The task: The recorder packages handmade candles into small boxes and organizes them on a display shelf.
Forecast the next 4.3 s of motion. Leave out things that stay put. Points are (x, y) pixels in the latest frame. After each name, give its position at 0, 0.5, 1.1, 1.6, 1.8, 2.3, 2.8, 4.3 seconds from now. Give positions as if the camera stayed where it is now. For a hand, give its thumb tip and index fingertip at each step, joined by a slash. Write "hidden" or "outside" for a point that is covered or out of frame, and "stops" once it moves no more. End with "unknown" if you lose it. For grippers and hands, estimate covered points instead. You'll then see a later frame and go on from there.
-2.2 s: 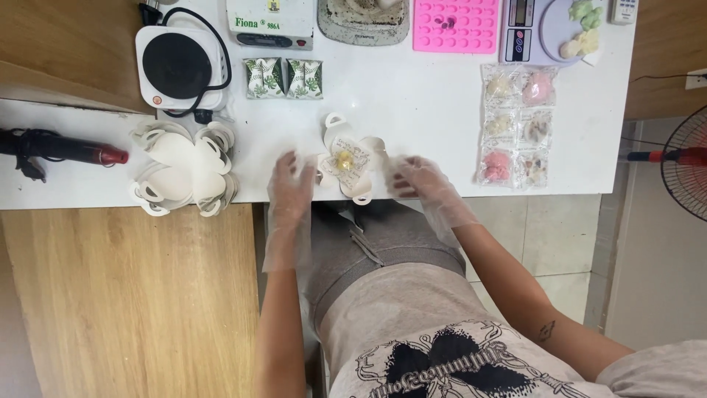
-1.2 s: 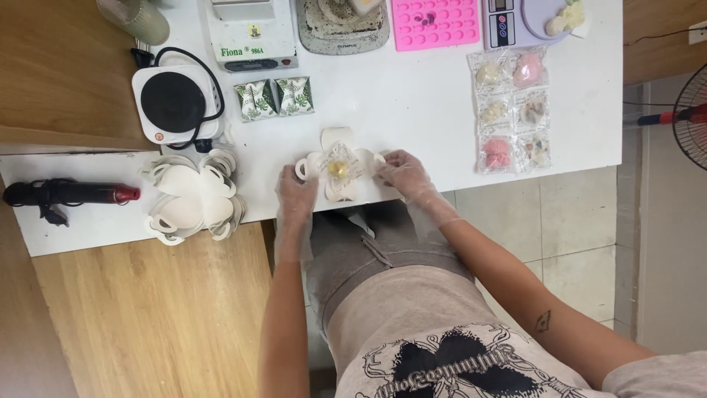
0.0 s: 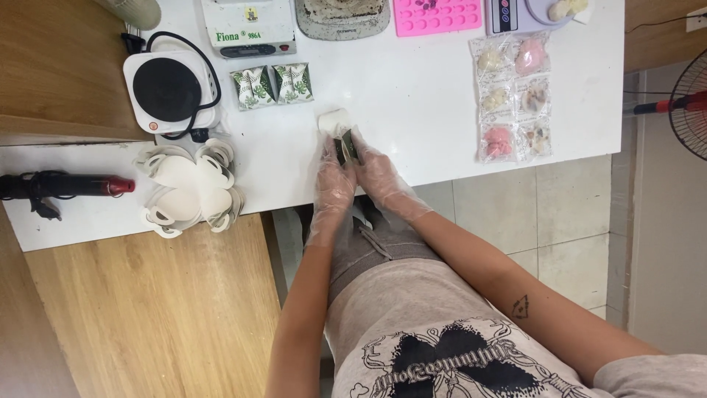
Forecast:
green and white folding gift box: (342, 145) (345, 139) (354, 142) (359, 137) (360, 138) (359, 144) stops
left hand: (349, 159)/(325, 134) (364, 170)/(341, 142) (340, 142)/(330, 116) (350, 147)/(350, 123) (349, 146)/(352, 126) (349, 149)/(347, 137) (353, 149)/(354, 138) (344, 142)/(356, 133)
right hand: (353, 160)/(355, 131) (352, 159)/(355, 138) (368, 147)/(362, 140) (367, 140)/(362, 130) (368, 141)/(366, 132) (366, 150)/(367, 135) (369, 150)/(368, 138) (380, 136)/(379, 127)

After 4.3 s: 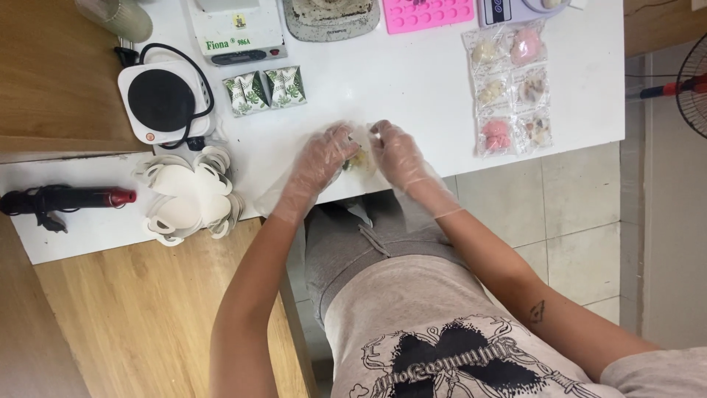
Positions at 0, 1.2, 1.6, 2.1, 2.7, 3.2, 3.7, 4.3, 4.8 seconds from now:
green and white folding gift box: (357, 151) (334, 153) (341, 148) (345, 161) (350, 164) (346, 180) (340, 256) (570, 397) outside
yellow candle in clear wrapper: (357, 159) (331, 159) hidden hidden hidden hidden hidden hidden hidden
left hand: (343, 150)/(355, 140) (331, 167)/(300, 153) (342, 169)/(322, 146) (344, 171)/(331, 158) (349, 176)/(344, 163) (352, 194)/(335, 194) (335, 250)/(328, 247) outside/(579, 367) outside
right hand: (378, 140)/(377, 131) (352, 155)/(352, 144) (346, 157)/(349, 143) (358, 155)/(360, 154) (356, 161)/(363, 158) (362, 172)/(362, 170) (345, 280)/(337, 219) outside/(548, 356) outside

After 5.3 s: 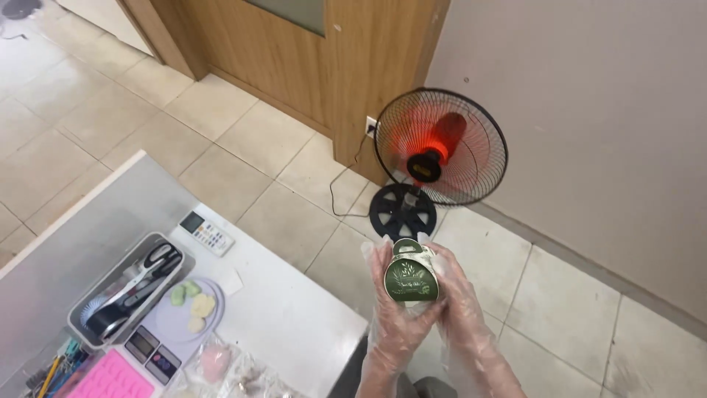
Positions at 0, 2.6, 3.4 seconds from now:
green and white folding gift box: (410, 274) outside outside
left hand: (446, 299)/(380, 246) outside outside
right hand: (440, 265)/(425, 244) outside outside

